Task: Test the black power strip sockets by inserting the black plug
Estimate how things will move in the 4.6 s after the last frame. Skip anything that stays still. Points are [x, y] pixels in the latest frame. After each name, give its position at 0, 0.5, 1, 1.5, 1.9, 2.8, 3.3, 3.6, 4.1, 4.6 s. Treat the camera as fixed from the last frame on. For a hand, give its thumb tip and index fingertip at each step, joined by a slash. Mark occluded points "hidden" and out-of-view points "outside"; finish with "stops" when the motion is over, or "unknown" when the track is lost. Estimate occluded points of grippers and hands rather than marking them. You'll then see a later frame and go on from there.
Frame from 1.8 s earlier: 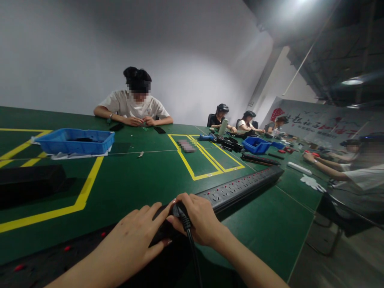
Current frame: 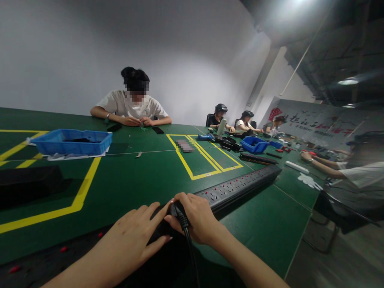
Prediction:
black plug with cord: [177, 210] [177, 210] [206, 189] [191, 201] [192, 205] [191, 204] [193, 204] [175, 216] [149, 227] [148, 228]
long black power strip: [158, 227] [159, 227] [156, 226] [158, 227] [159, 227] [162, 226] [164, 225] [142, 240] [103, 260] [104, 256]
left hand: [163, 233]/[170, 206] [164, 233]/[170, 207] [166, 232]/[173, 200] [167, 234]/[173, 201] [167, 234]/[173, 201] [182, 229]/[186, 195] [183, 230]/[186, 198] [161, 246]/[167, 214] [129, 262]/[142, 225] [131, 260]/[139, 235]
right hand: [168, 217]/[173, 203] [166, 219]/[173, 203] [199, 187]/[202, 182] [185, 201]/[187, 199] [185, 208]/[188, 202] [187, 205]/[189, 199] [187, 205]/[190, 200] [168, 217]/[173, 209] [138, 232]/[150, 217] [139, 232]/[147, 218]

